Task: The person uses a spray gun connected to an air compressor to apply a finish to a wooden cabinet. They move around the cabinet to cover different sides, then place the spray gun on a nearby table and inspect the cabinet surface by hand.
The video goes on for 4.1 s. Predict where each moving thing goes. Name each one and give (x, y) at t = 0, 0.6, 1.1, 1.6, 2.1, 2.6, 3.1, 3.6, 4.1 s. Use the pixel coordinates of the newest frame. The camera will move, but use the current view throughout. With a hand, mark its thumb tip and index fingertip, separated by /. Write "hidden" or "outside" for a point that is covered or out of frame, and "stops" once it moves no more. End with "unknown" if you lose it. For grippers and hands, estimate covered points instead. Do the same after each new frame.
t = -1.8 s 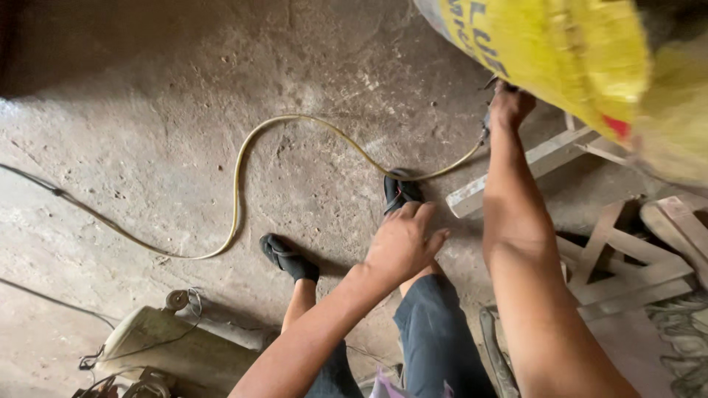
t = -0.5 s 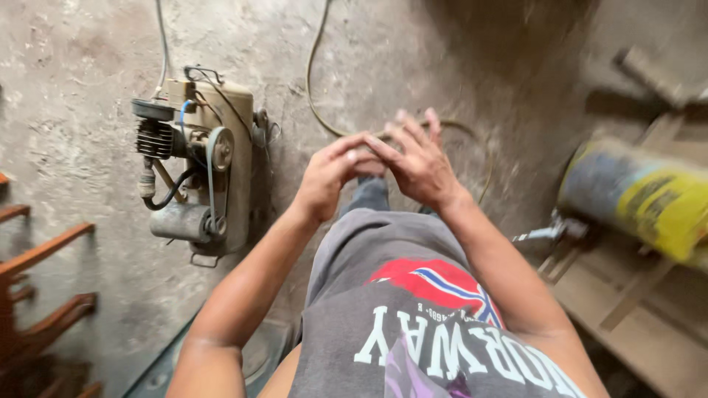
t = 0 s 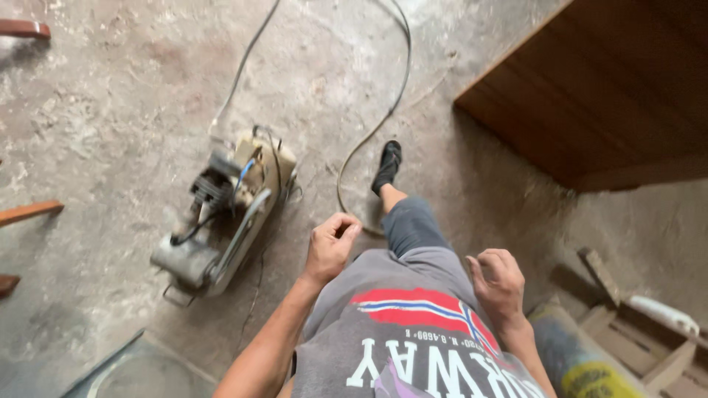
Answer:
left hand: (359, 229)/(357, 224) outside outside outside outside unknown
right hand: (469, 258)/(477, 259) outside outside outside outside unknown

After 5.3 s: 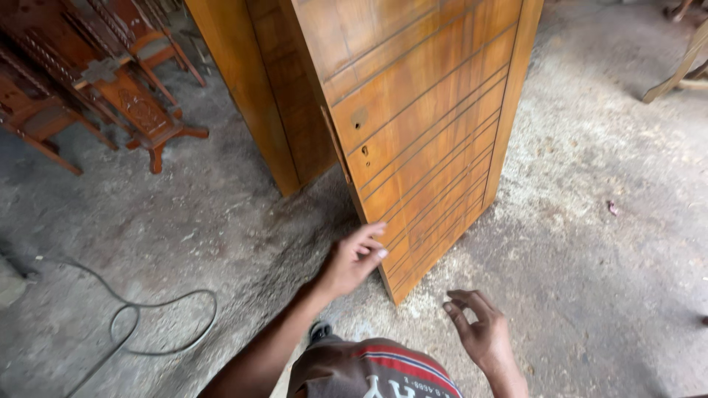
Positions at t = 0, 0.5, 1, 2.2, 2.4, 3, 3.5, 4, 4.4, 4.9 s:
varnished wooden door with grooves and lock holes: (426, 127) (426, 127) (426, 127) (389, 118) (391, 108) (398, 89) (393, 75) (381, 103) (360, 136) (364, 168)
left hand: (384, 252)/(385, 226) (262, 146)/(250, 110) outside (325, 132)/(337, 140) (327, 134)/(340, 143) (322, 126)/(329, 139) (341, 140)/(346, 128) (336, 151)/(342, 152) (333, 149)/(338, 141) (385, 159)/(353, 153)
right hand: (445, 305)/(449, 294) (358, 224)/(368, 201) (266, 82)/(275, 35) (343, 175)/(364, 166) (334, 164)/(362, 152) (339, 157)/(364, 141) (345, 168)/(365, 143) (342, 169)/(364, 146) (388, 186)/(401, 169) (521, 223)/(527, 208)

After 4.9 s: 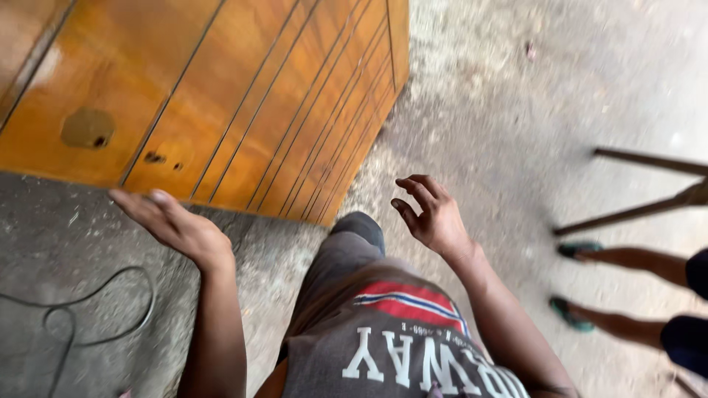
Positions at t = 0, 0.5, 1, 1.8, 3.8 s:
varnished wooden door with grooves and lock holes: (221, 99) (206, 37) (206, 37) outside outside
left hand: (160, 194)/(111, 188) outside outside outside (29, 181)/(34, 175)
right hand: (391, 202)/(396, 181) outside outside outside outside

